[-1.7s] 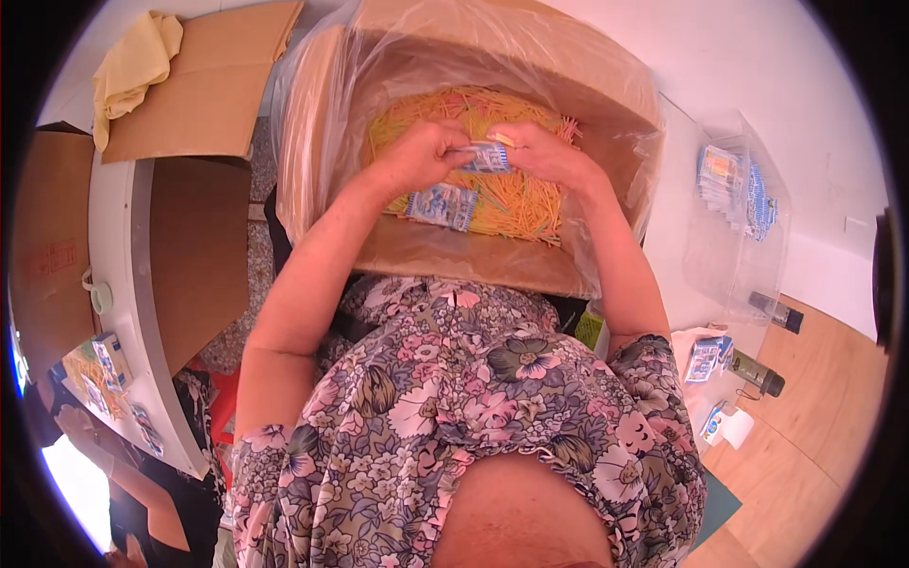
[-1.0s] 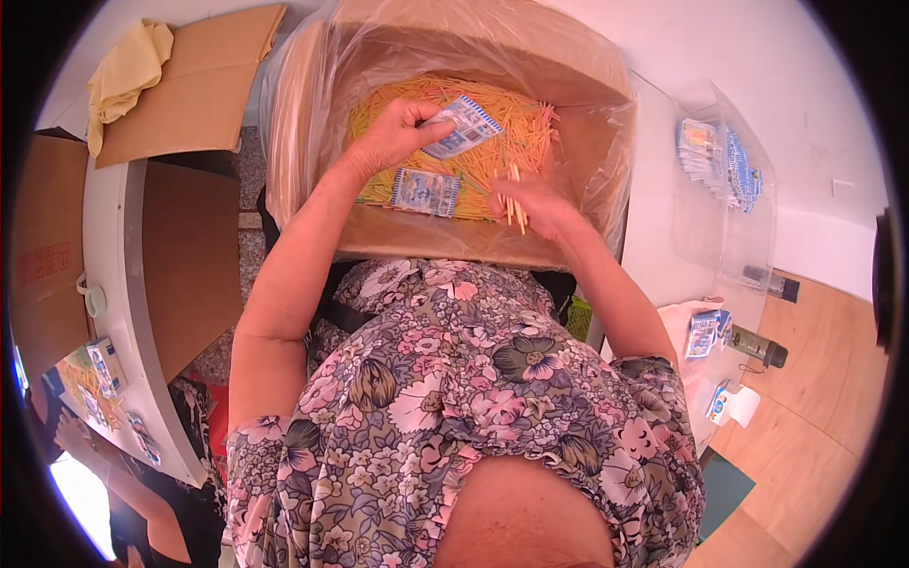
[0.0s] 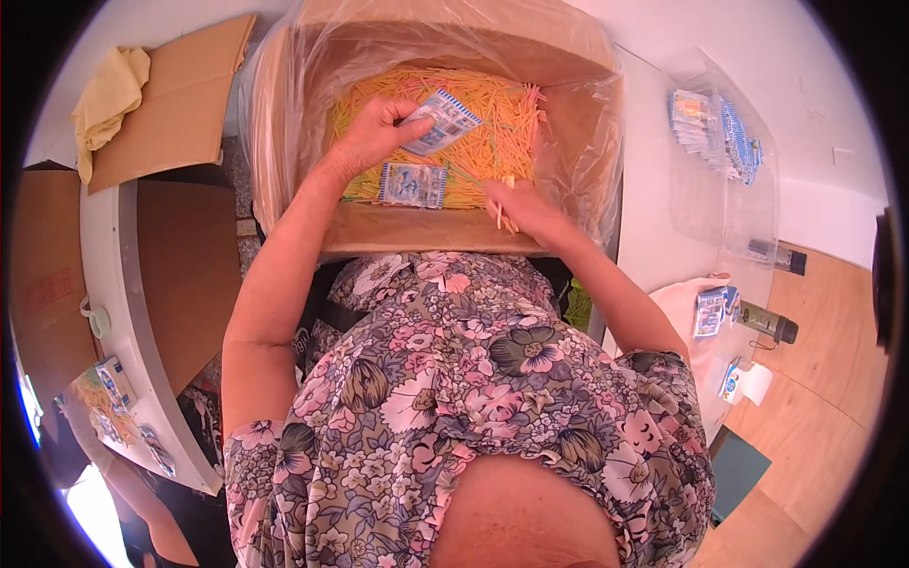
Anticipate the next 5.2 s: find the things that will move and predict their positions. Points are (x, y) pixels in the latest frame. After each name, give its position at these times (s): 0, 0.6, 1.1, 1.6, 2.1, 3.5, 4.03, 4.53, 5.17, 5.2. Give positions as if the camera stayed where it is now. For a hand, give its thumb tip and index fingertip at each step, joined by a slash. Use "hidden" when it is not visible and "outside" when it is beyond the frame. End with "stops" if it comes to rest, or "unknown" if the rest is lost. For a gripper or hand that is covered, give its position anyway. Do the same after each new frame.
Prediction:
small blue and white plastic packet: (438, 122) (447, 156) (460, 156) (459, 153) (462, 167) (459, 148) (478, 163) (707, 323) hidden hidden
bunch of thin yellow sticks: (506, 204) (524, 142) (486, 95) (492, 96) (454, 126) (484, 129) (476, 169) (705, 326) hidden hidden
left hand: (432, 126)/(435, 128) (442, 154)/(446, 157) (456, 154)/(462, 156) (458, 148)/(465, 148) (460, 159)/(460, 157) (456, 150)/(461, 146) (441, 151)/(446, 147) (411, 163)/(409, 150) (401, 178)/(402, 167) (402, 178)/(402, 167)
right hand: (490, 186)/(502, 210) (503, 115)/(511, 136) (473, 63)/(464, 78) (477, 77)/(456, 100) (460, 105)/(433, 94) (474, 94)/(490, 103) (531, 173)/(539, 149) (719, 316)/(732, 310) (711, 267)/(718, 256) (712, 266)/(719, 255)

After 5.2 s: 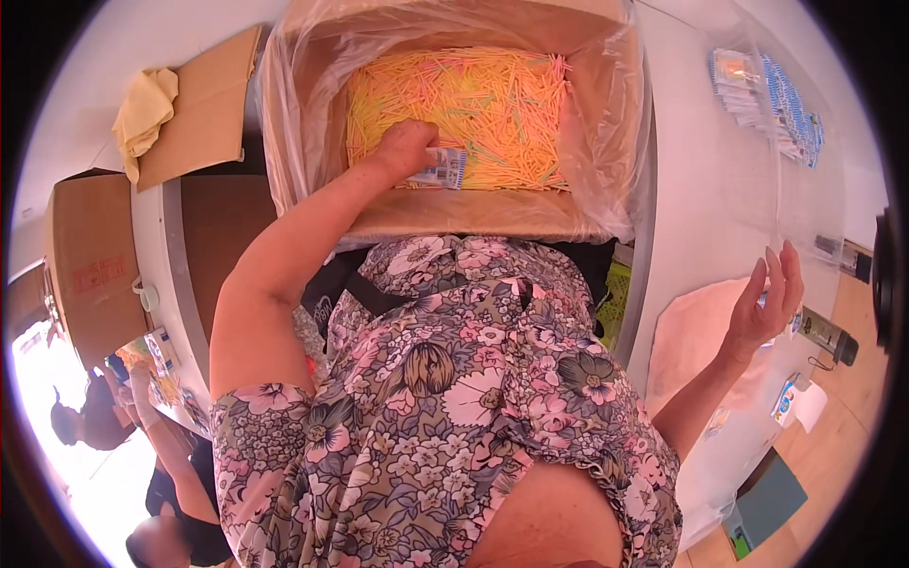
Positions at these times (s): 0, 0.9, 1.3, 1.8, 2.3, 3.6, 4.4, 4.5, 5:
small blue and white plastic packet: (439, 166) (459, 152) (454, 102) (437, 65) (429, 62) (419, 64) stops
left hand: (429, 160)/(429, 149) (454, 146)/(456, 145) (441, 100)/(440, 104) (421, 61)/(427, 64) (415, 63)/(417, 71) (407, 59)/(410, 72) stops
right hand: (767, 263)/(774, 249) (515, 170)/(522, 144) (552, 108)/(559, 108) (499, 152)/(510, 139) (515, 127)/(521, 125) (502, 86)/(498, 94) (497, 108)/(507, 95) (486, 97)/(497, 91) (498, 99)/(516, 102)

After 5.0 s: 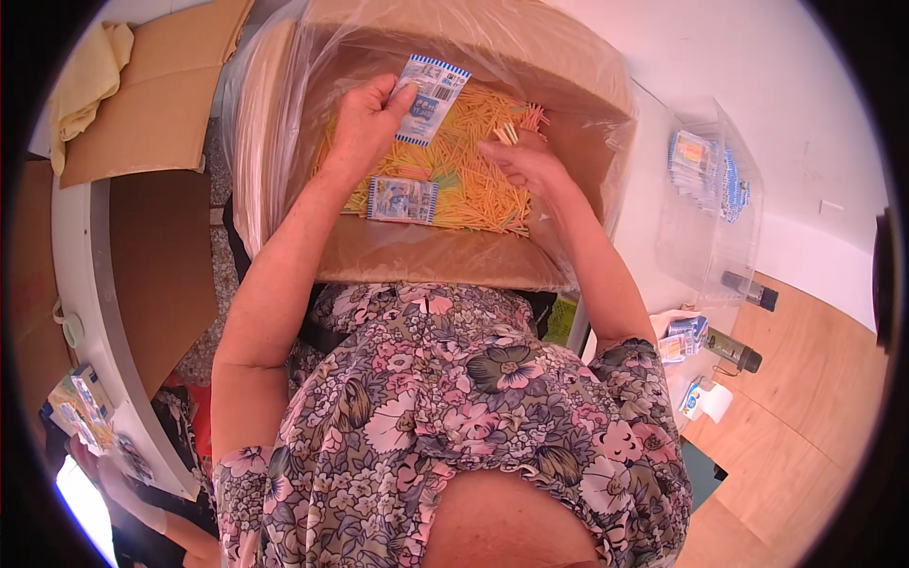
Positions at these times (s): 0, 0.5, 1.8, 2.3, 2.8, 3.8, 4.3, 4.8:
small blue and white plastic packet: (428, 99) (434, 111) (504, 241) (509, 235) (502, 190) (596, 267) (673, 349) hidden
bunch of thin yellow sticks: (507, 135) (503, 92) (515, 184) (512, 190) (554, 223) (589, 272) (669, 351) hidden
left hand: (415, 89)/(416, 100) (428, 107)/(431, 116) (503, 219)/(497, 217) (500, 216)/(497, 215) (480, 183)/(482, 177) (456, 177)/(456, 173) (385, 191)/(390, 166) (387, 194)/(386, 172)
right hand: (481, 143)/(495, 147) (489, 74)/(491, 87) (532, 150)/(512, 111) (506, 153)/(510, 160) (533, 186)/(537, 197) (600, 253)/(611, 237) (687, 345)/(701, 339) (689, 305)/(699, 297)

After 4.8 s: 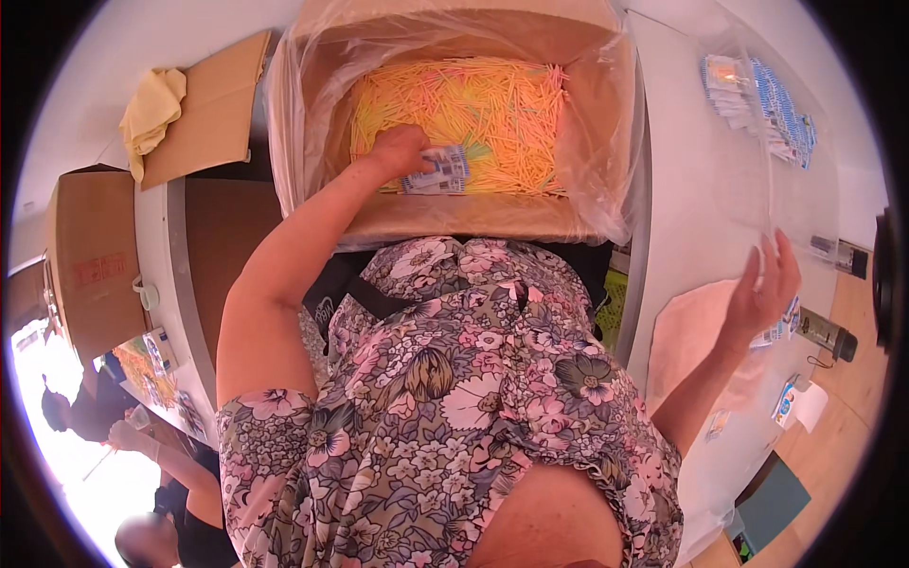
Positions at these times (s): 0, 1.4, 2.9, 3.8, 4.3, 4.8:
small blue and white plastic packet: (438, 165) (403, 77) (392, 62) (389, 60) (410, 87) (460, 142)
stack of blue and white packets: (433, 177) (423, 165) (391, 179) hidden hidden (418, 81)
bunch of thin yellow sticks: hidden hidden hidden hidden (465, 115) (449, 87)
left hand: (426, 174)/(425, 155) (403, 81)/(401, 78) (393, 56)/(402, 68) (394, 56)/(400, 66) (416, 83)/(423, 88) (463, 132)/(466, 135)
right hand: (760, 251)/(768, 236) (447, 159)/(446, 144) (397, 165)/(388, 150) (461, 148)/(459, 146) (465, 128)/(472, 130) (458, 90)/(465, 93)

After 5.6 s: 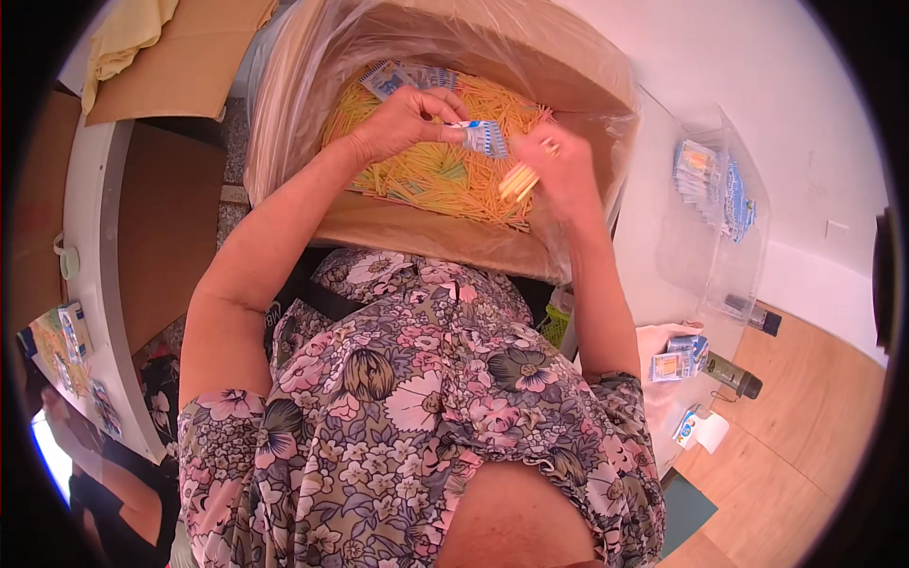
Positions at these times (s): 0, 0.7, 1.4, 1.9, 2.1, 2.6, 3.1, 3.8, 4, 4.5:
small blue and white plastic packet: (474, 138) (473, 143) (671, 352) (669, 360) stops
small blue and white plastic packet: (386, 82) (386, 82) (399, 85) (406, 87) (403, 86) (462, 135) (436, 68) (444, 65) stops
bunch of thin yellow sticks: (524, 175) (480, 141) (668, 353) (668, 357) stops
left hand: (459, 140)/(461, 135) (461, 142)/(466, 141) (434, 114)/(435, 113) (394, 90)/(393, 76) (388, 97)/(394, 73) (464, 126)/(461, 123) (427, 68)/(434, 72) (435, 66)/(441, 69) (433, 66)/(438, 67) (430, 62)/(437, 63)
right hand: (508, 151)/(515, 163) (492, 119)/(506, 118) (686, 348)/(694, 343) (686, 337)/(697, 334) (685, 333)/(693, 328) (512, 164)/(520, 150) (464, 164)/(464, 161) (438, 201)/(436, 201) (439, 202)/(438, 199) (432, 166)/(432, 162)

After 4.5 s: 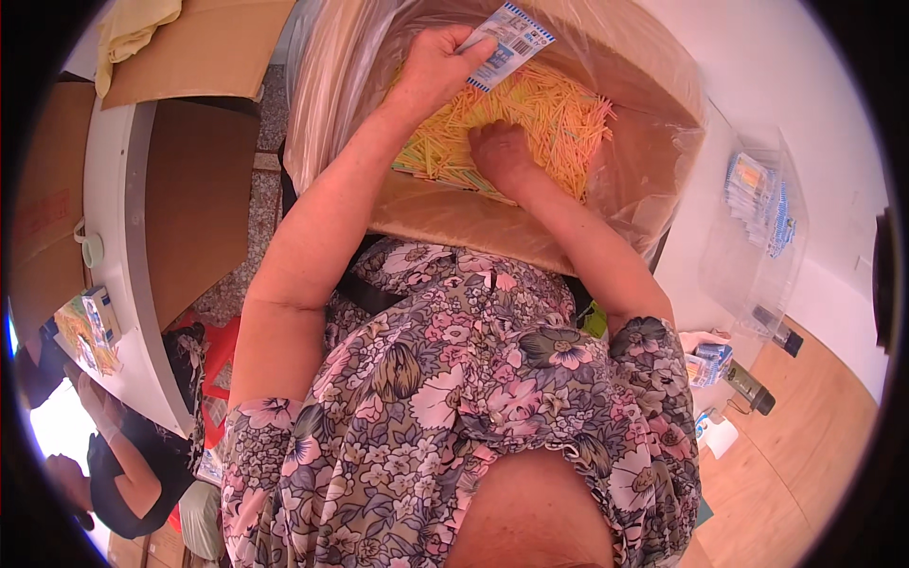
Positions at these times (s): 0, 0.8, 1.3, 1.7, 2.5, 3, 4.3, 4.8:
small blue and white plastic packet: (504, 45) (492, 44) (535, 134) (540, 173) (549, 137) (552, 137) (687, 373) (690, 380)
small blue and white plastic packet: hidden hidden (445, 66) (445, 66) (445, 66) (445, 66) (433, 50) (491, 76)
bunch of thin yellow sticks: hidden (529, 75) (547, 87) (551, 116) (605, 158) (547, 145) (681, 377) (689, 380)
left hand: (492, 45)/(497, 46) (482, 43)/(487, 47) (527, 128)/(528, 131) (537, 161)/(535, 158) (527, 139)/(532, 134) (531, 139)/(536, 138) (421, 52)/(420, 32) (473, 66)/(468, 62)
right hand: (483, 148)/(483, 144) (525, 54)/(512, 55) (534, 82)/(510, 72) (524, 108)/(531, 105) (603, 131)/(605, 144) (581, 119)/(593, 115) (703, 385)/(717, 389) (552, 185)/(555, 181)

